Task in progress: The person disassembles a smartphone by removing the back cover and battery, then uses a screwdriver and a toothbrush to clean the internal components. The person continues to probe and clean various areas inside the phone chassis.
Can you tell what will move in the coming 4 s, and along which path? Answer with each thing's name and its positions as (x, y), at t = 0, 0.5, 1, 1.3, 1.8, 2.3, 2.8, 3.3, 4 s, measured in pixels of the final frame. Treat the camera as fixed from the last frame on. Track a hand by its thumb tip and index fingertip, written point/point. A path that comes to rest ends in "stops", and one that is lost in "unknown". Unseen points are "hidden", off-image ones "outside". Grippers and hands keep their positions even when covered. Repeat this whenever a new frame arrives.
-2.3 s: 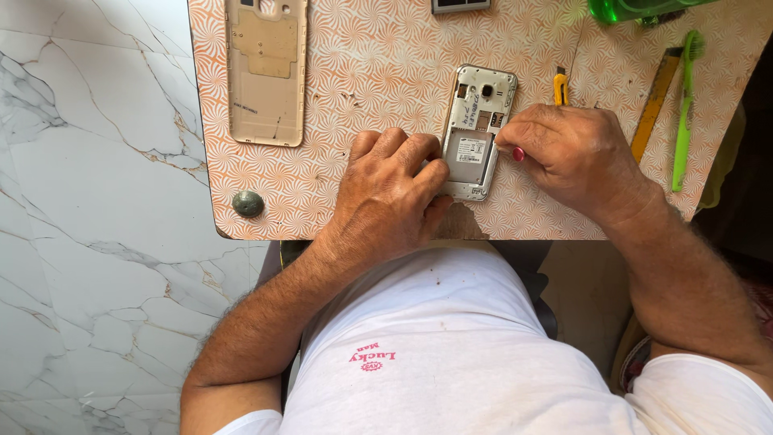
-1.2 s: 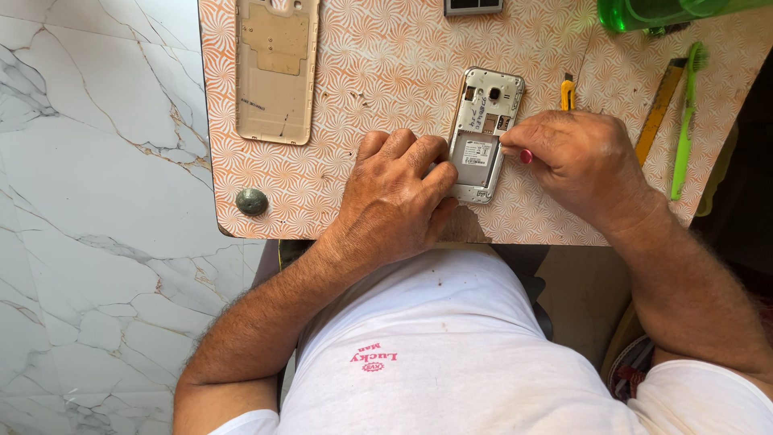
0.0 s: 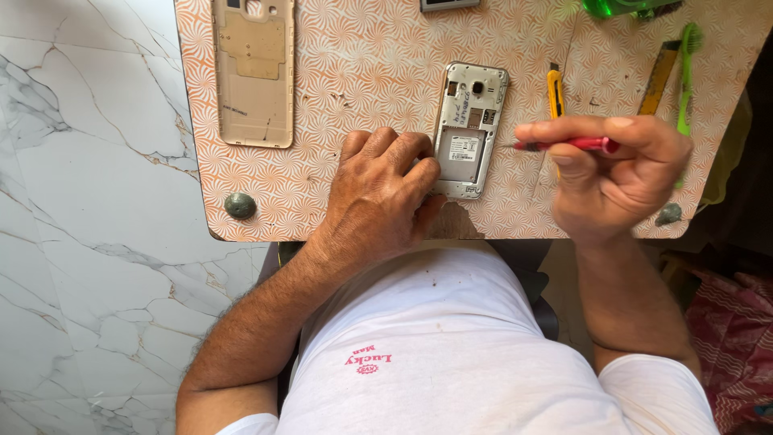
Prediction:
red precision screwdriver: (563, 145) (547, 135) (548, 133) (558, 135) (496, 150) (472, 146) (512, 148) (508, 144) (507, 154)
right hand: (568, 160)/(613, 122) (539, 147)/(584, 117) (543, 147)/(588, 116) (558, 149)/(603, 117) (486, 149)/(493, 144) (477, 161)/(491, 143) (511, 148)/(516, 141) (489, 145)/(498, 137) (500, 146)/(501, 138)

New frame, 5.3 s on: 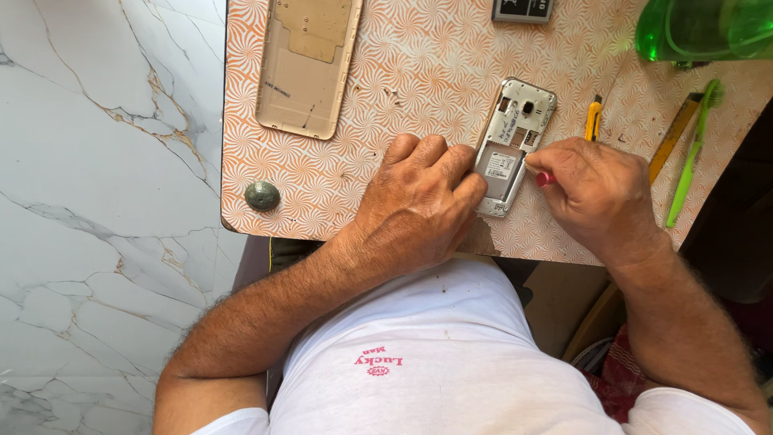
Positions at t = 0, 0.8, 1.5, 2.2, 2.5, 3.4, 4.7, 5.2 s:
red precision screwdriver: (542, 178) (535, 183) (540, 190) (523, 209) (522, 208) (548, 190) (616, 173) (608, 170)
right hand: (540, 167)/(538, 160) (540, 168)/(535, 160) (532, 169)/(532, 159) (527, 190)/(526, 156) (526, 193)/(525, 157) (526, 190)/(530, 153) (608, 175)/(662, 159) (603, 166)/(643, 148)

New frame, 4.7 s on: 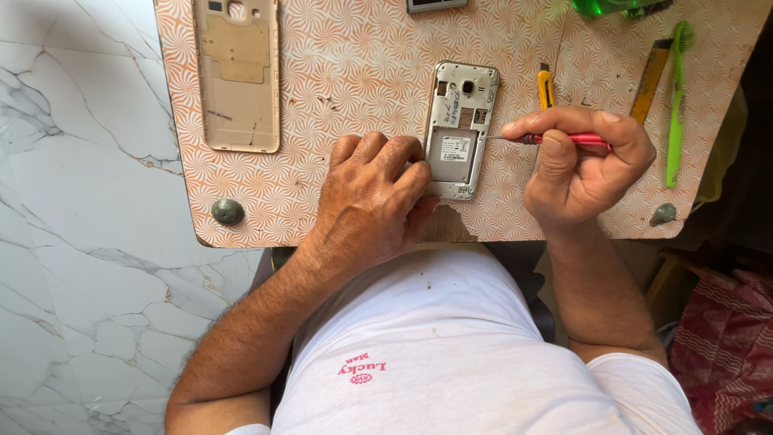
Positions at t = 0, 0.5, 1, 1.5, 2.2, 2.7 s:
red precision screwdriver: (556, 139) (544, 137) (544, 137) (530, 137) (519, 145) (507, 146)
right hand: (550, 143)/(597, 116) (538, 134)/(575, 108) (538, 136)/(577, 112) (516, 143)/(565, 101) (519, 151)/(546, 120) (507, 161)/(532, 132)

